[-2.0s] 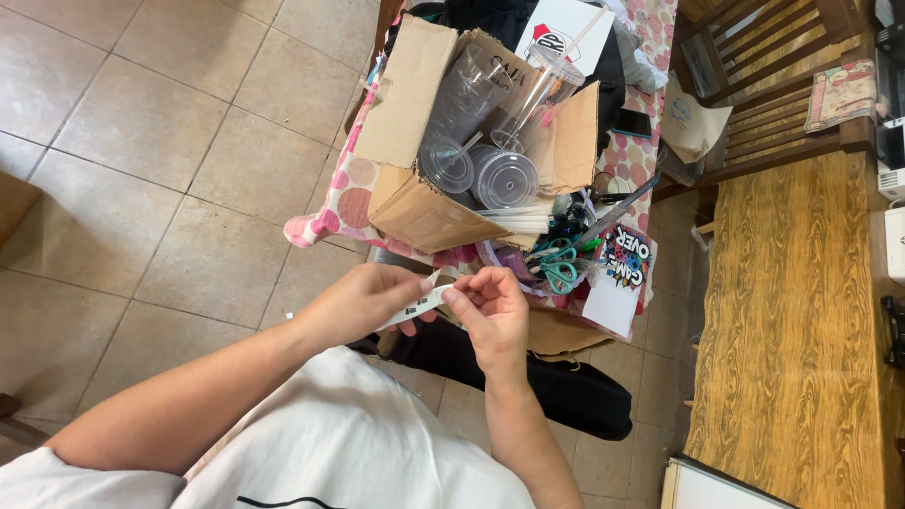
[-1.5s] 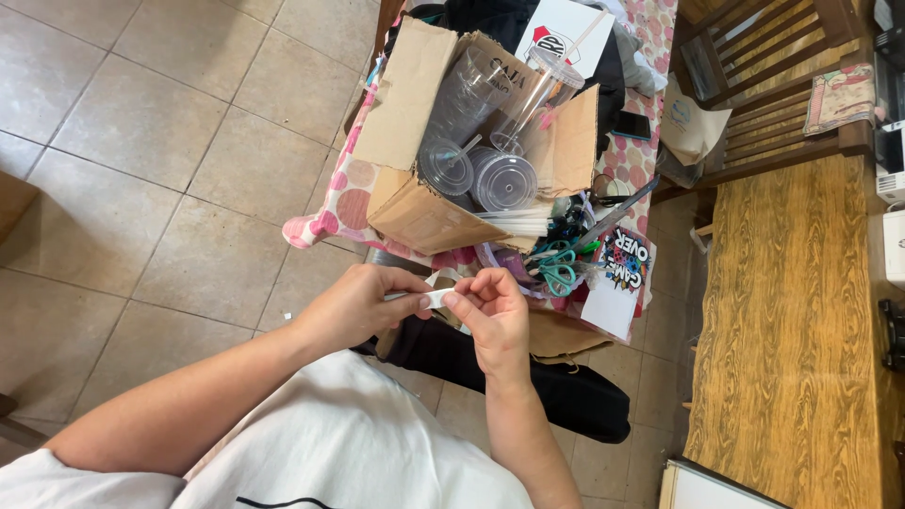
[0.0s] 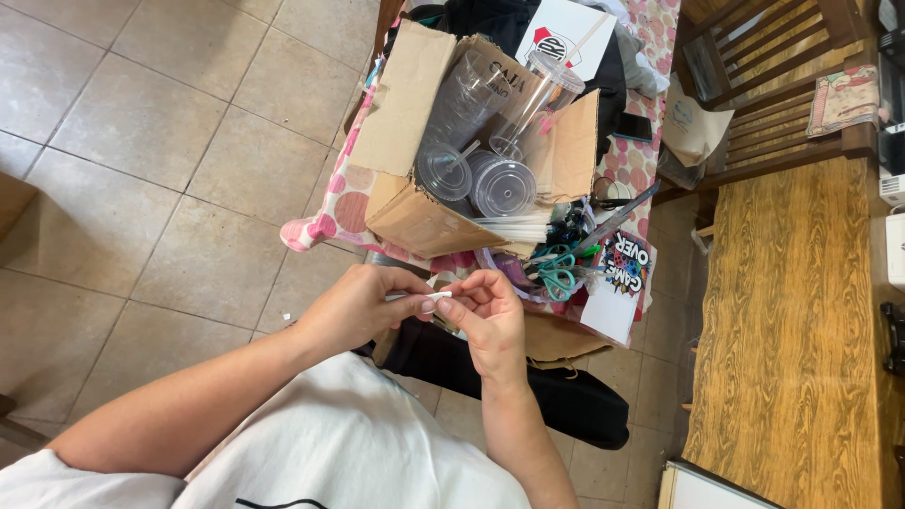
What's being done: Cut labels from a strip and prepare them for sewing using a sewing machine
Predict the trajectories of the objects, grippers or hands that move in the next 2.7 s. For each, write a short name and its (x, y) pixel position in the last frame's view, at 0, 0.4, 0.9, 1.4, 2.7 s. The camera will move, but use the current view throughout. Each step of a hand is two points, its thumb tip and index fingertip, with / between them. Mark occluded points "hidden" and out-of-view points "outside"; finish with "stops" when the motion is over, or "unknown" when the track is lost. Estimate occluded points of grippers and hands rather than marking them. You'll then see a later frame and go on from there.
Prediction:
white printed label ribbon: (433, 297) (436, 300) (421, 294) (385, 264) outside
left hand: (425, 302)/(436, 297) (427, 300)/(435, 298) (394, 294)/(404, 291) (314, 264)/(322, 243) outside
right hand: (441, 302)/(468, 285) (446, 304)/(470, 285) (459, 291)/(495, 289) (459, 269)/(497, 267) outside

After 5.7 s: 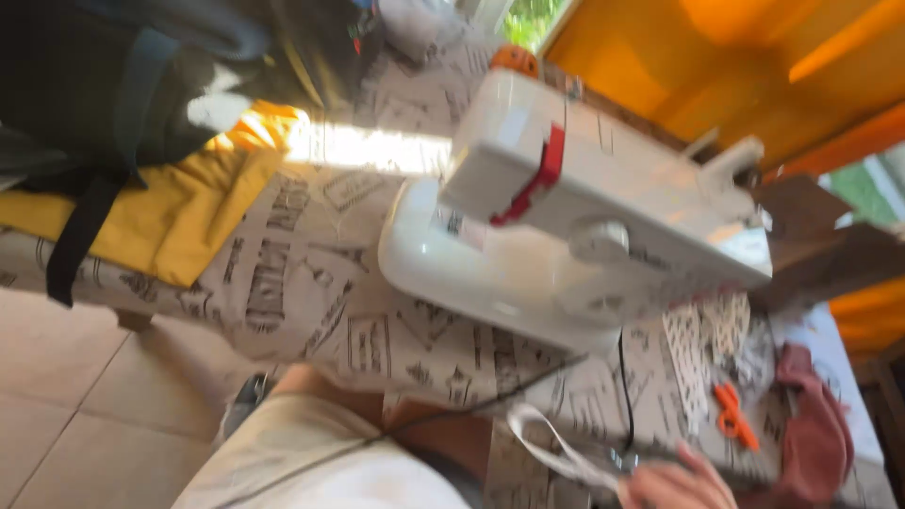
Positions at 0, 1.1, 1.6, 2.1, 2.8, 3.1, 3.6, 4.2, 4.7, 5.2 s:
white printed label ribbon: (552, 445) (445, 278) (431, 230) (418, 215) (409, 215) (409, 223) (432, 225) (429, 213) stops
left hand: outside/(230, 457) (437, 279)/(459, 245) (389, 213)/(405, 217) (368, 199)/(371, 198) (360, 190)/(373, 177) (359, 191)/(377, 186) (432, 255)/(442, 239) (437, 251)/(447, 227) stops
right hand: (621, 479)/(625, 477) (467, 279)/(502, 290) (471, 247)/(493, 251) (469, 232)/(480, 260) (463, 231)/(463, 253) (463, 238)/(463, 260) (463, 236)/(465, 261) (484, 250)/(481, 272) (485, 221)/(484, 233) (477, 227)/(479, 226)

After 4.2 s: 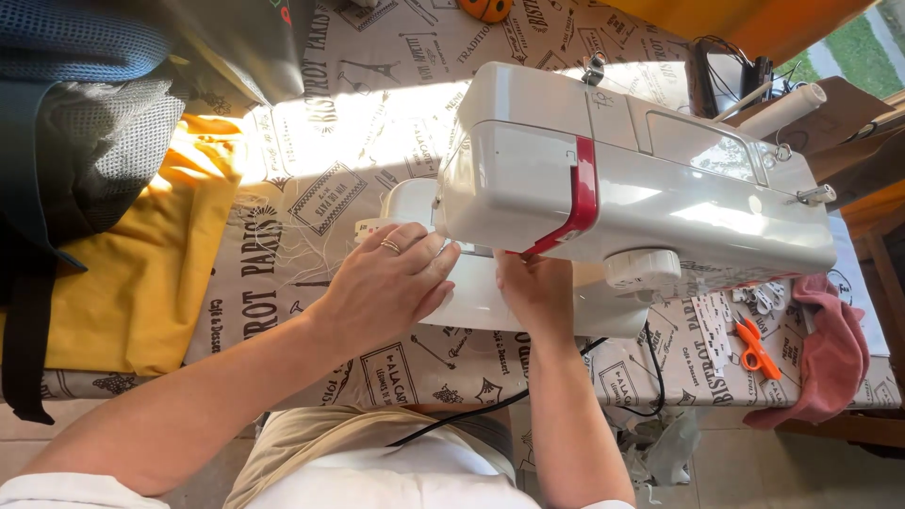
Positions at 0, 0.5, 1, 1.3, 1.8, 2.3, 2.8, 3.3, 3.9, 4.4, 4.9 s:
white printed label ribbon: (431, 240) (432, 241) (432, 241) (431, 238) (430, 236) (432, 235) (429, 234) (402, 227) stops
right hand: (497, 259)/(498, 284) (494, 229)/(495, 241) (487, 239)/(489, 238) (838, 354)/(811, 318) (839, 245)/(803, 180) (803, 243)/(821, 194) (766, 283)/(799, 270) (612, 313)/(643, 301) (626, 318)/(620, 302) (629, 319)/(623, 302) (475, 279)/(474, 250)

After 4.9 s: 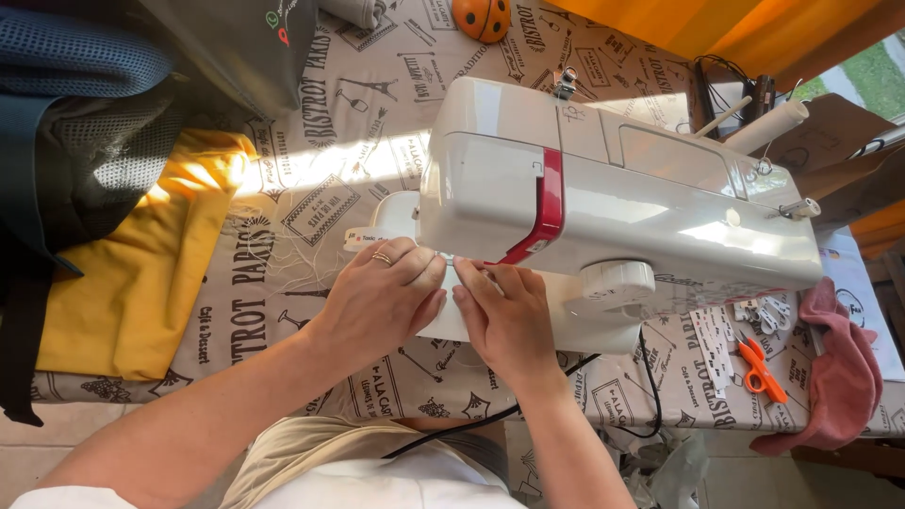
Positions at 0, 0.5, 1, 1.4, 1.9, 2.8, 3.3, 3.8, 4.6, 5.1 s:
white printed label ribbon: (382, 238) (385, 233) (387, 226) (389, 226) (392, 225) (375, 266) (366, 286) (368, 297) (334, 329) (337, 333)
orange thread snips: (759, 370) (759, 370) (759, 370) (759, 370) (759, 370) (759, 370) (766, 363) (805, 386) (379, 384) (375, 385)
left hand: (439, 289)/(435, 269) (441, 291)/(434, 266) (443, 292)/(429, 264) (442, 292)/(429, 266) (442, 292)/(431, 262) (403, 235)/(398, 242) (387, 244)/(375, 250) (372, 268)/(370, 277) (337, 307)/(325, 316) (338, 307)/(325, 316)
right hand: (461, 291)/(459, 262) (457, 287)/(459, 259) (612, 326)/(627, 313) (615, 335)/(606, 315) (541, 290)/(539, 277) (510, 380)/(500, 352) (752, 384)/(755, 373) (793, 390)/(808, 383) (375, 329)/(346, 336) (373, 330)/(345, 341)

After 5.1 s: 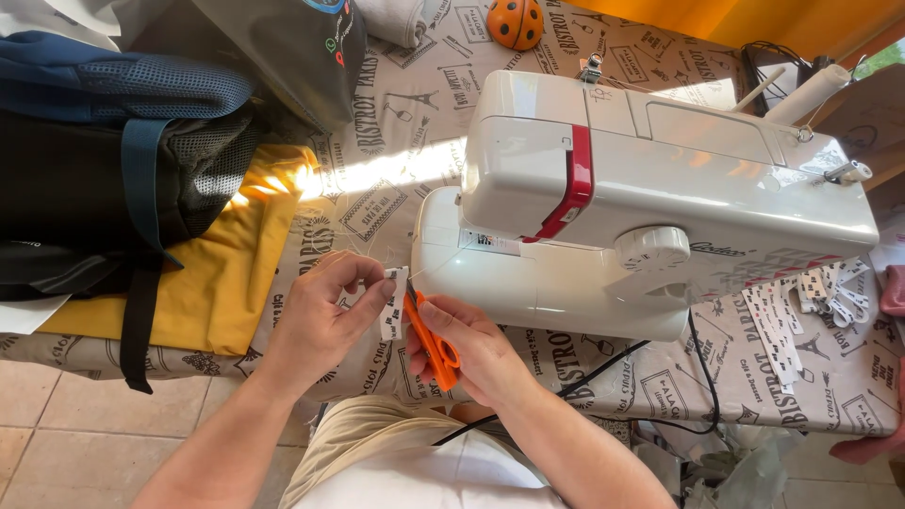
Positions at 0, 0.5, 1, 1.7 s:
white printed label ribbon: (393, 304) (421, 318) (421, 326) (429, 341)
orange thread snips: (428, 336) (465, 299) (476, 324) (461, 348)
left hand: (394, 280)/(383, 290) (411, 311)/(408, 308) (408, 296)/(423, 302) (413, 329)/(426, 324)
right hand: (424, 305)/(399, 317) (425, 314)/(443, 278) (435, 324)/(454, 314) (452, 352)/(457, 331)

